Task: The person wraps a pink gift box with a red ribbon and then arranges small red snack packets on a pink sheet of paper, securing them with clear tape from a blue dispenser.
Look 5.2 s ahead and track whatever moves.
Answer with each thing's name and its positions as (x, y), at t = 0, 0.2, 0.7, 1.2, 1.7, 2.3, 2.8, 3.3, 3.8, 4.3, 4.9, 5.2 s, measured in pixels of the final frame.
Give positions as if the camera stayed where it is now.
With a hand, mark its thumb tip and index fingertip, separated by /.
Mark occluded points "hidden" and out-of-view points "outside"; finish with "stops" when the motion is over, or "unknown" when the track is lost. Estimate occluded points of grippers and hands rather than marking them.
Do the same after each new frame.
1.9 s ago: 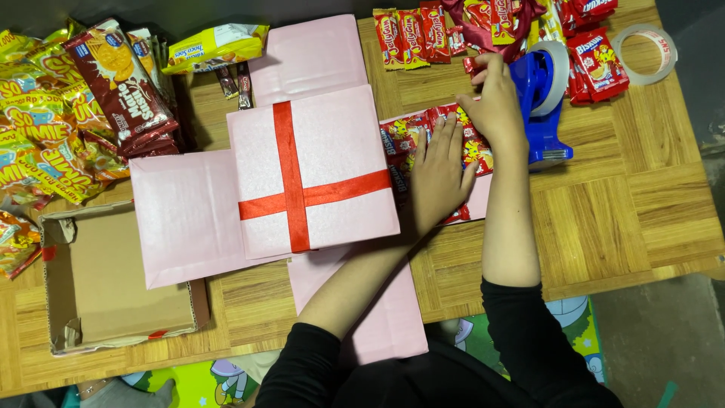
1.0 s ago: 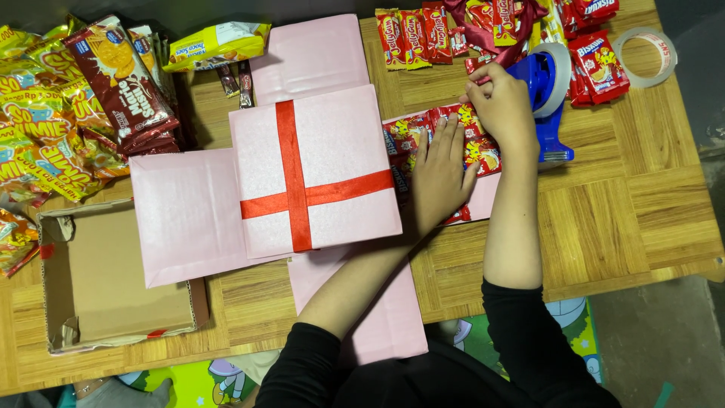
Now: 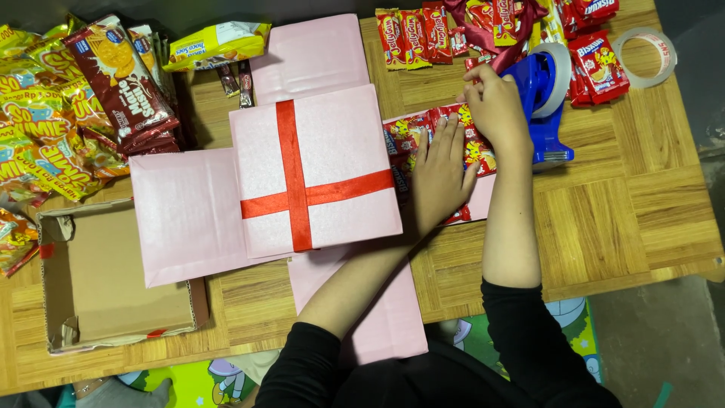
red Biskuat snack packet: (590, 9) (590, 9) (590, 9) (590, 9) (590, 9) (590, 9) (590, 9) (590, 9) (586, 2) outside (484, 114) (476, 160)
left hand: (478, 164)/(459, 125) (478, 163)/(459, 125) (478, 164)/(459, 125) (478, 164)/(459, 125) (479, 164)/(458, 125) (477, 164)/(458, 125) (477, 160)/(459, 122) (471, 160)/(468, 127) (544, 111)/(543, 76) (568, 79)/(554, 42) (484, 201)/(489, 187) (484, 245)/(491, 237)
right hand: (472, 89)/(466, 78) (463, 92)/(459, 82) (465, 89)/(462, 80) (476, 86)/(473, 78) (471, 89)/(466, 81) (462, 87)/(457, 84) (525, 75)/(520, 57) (612, 119)/(609, 106) (605, 20)/(619, 8) (573, 15)/outside (491, 139)/(497, 89) (478, 147)/(484, 117)

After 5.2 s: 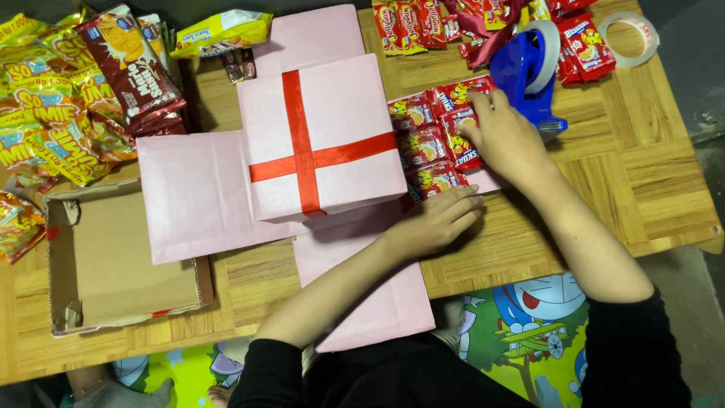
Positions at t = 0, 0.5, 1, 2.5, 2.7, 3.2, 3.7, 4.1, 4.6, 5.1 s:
red Biskuat snack packet: (466, 138) (469, 143) (483, 138) (483, 163) stops
piece of clear tape: hidden hidden hidden hidden hidden (543, 109) (541, 137) (544, 149) (495, 142) (483, 138)
left hand: (477, 216)/(483, 210) (467, 228)/(477, 213) (447, 201)/(447, 183) (464, 210)/(483, 187) (461, 208)/(480, 184) stops
right hand: (467, 126)/(472, 97) (474, 134)/(440, 120) (509, 151)/(486, 111) (545, 118)/(546, 110) (558, 107)/(556, 95) (551, 102)/(565, 83) (547, 134)/(566, 108) (550, 144)/(569, 110) (510, 148)/(507, 146) (485, 136)/(481, 122)

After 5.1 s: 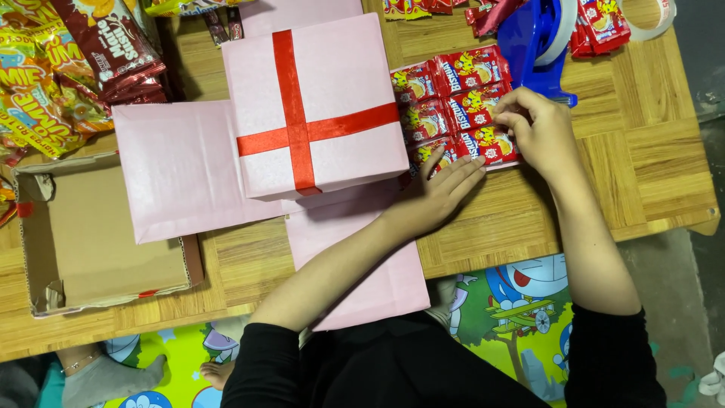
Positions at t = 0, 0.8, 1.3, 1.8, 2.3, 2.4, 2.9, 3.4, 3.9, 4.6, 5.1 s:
piece of clear tape: hidden hidden hidden hidden (558, 88) (560, 97) (554, 121) (555, 119) (567, 130) (500, 173) (496, 171)
right hand: (496, 117)/(494, 102) (494, 121)/(508, 99) (492, 120)/(515, 99) (577, 80)/(580, 67) (568, 82)/(592, 64) (575, 85)/(601, 66) (558, 119)/(581, 94) (559, 118)/(577, 92) (572, 126)/(583, 96) (510, 172)/(551, 130) (501, 173)/(556, 134)

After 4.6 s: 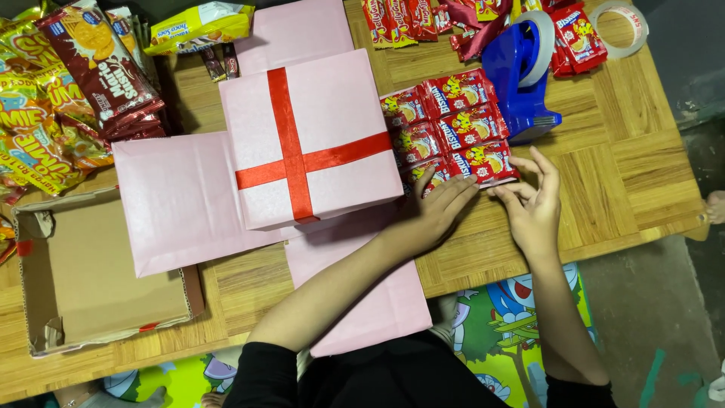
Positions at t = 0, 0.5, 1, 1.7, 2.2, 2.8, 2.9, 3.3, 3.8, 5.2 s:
left hand: (468, 208)/(478, 185) (472, 200)/(483, 183) (473, 190)/(482, 177) (474, 192)/(481, 181) (473, 192)/(483, 178) (472, 192)/(483, 178) (473, 192)/(483, 178) (473, 195)/(483, 181) (476, 197)/(482, 185) (470, 197)/(484, 182)
right hand: (500, 188)/(536, 147) (492, 188)/(541, 150) (490, 189)/(538, 142) (484, 186)/(507, 135) (491, 190)/(509, 142) (488, 186)/(505, 141) (489, 184)/(502, 145) (507, 179)/(515, 145) (503, 183)/(510, 175) (485, 190)/(488, 190)

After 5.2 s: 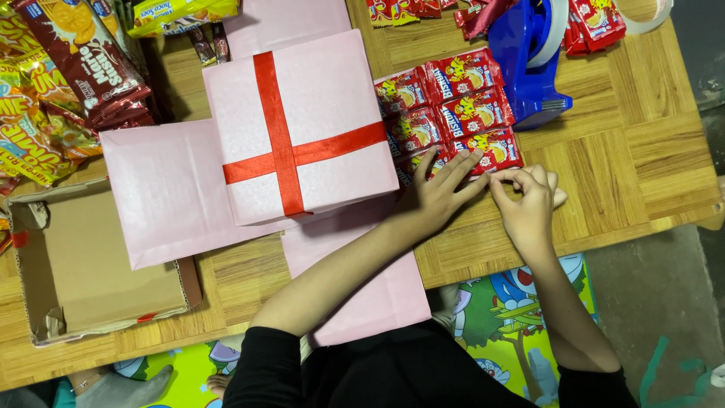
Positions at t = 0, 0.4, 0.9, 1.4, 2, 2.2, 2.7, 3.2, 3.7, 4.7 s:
piece of clear tape: hidden hidden hidden hidden hidden hidden hidden hidden (546, 89) (545, 127)
right hand: (490, 181)/(492, 180) (494, 182)/(504, 184) (492, 174)/(508, 186) (490, 187)/(511, 163) (474, 63)/(457, 41) (468, 59)/(452, 38) (472, 55)/(456, 36) (590, 34)/(595, 19) (555, 87)/(566, 63) (551, 123)/(570, 92)

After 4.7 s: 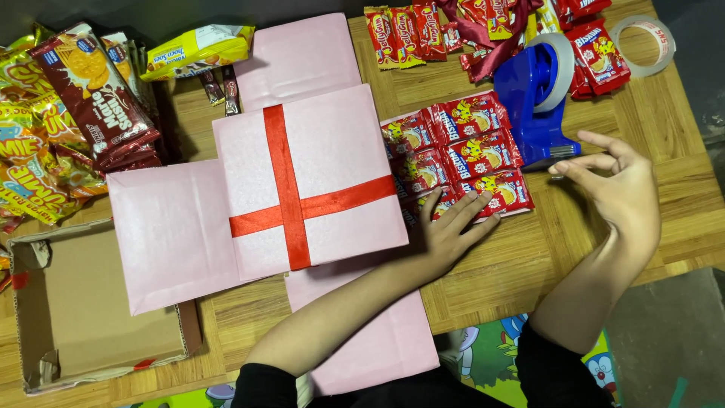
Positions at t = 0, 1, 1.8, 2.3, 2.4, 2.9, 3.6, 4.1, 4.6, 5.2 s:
piece of clear tape: (556, 169) (554, 169) (547, 131) (471, 93) (470, 97) (463, 103) (463, 106) hidden hidden hidden
left hand: (489, 224)/(496, 214) (489, 223)/(495, 212) (475, 225)/(484, 202) (489, 162)/(471, 128) (490, 157)/(473, 127) (488, 156)/(466, 124) stops
right hand: (563, 166)/(581, 135) (562, 170)/(573, 137) (565, 131)/(573, 122) (477, 86)/(474, 79) (471, 96)/(468, 85) (475, 95)/(479, 70) (472, 95)/(478, 77) (469, 98)/(479, 75) (463, 100)/(479, 75) (467, 98)/(468, 78)

